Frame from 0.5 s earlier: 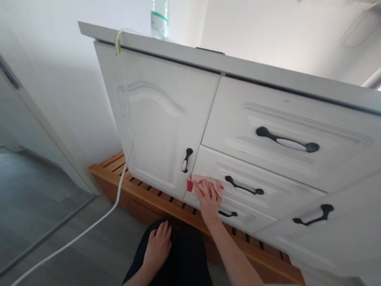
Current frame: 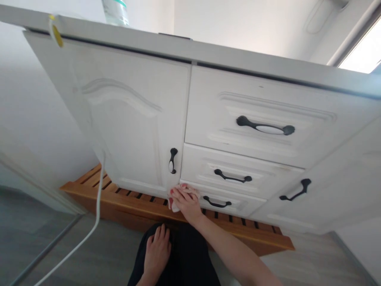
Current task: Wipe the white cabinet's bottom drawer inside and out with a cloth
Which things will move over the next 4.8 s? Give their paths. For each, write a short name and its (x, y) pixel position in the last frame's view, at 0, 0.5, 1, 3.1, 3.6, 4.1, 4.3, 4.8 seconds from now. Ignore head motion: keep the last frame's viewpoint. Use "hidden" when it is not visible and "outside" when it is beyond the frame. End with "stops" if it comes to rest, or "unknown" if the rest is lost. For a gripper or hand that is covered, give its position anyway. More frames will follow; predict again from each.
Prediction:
pink and red patterned cloth: (182, 196) (214, 207) (245, 217) hidden (264, 267) (264, 259) (261, 255) (270, 268)

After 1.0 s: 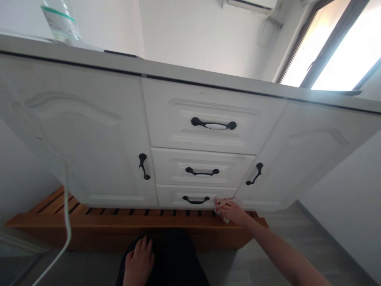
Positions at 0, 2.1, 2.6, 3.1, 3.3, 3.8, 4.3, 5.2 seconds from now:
pink and red patterned cloth: (223, 208) hidden (240, 248) (238, 240) (234, 236) (238, 244) (233, 245) (227, 253)

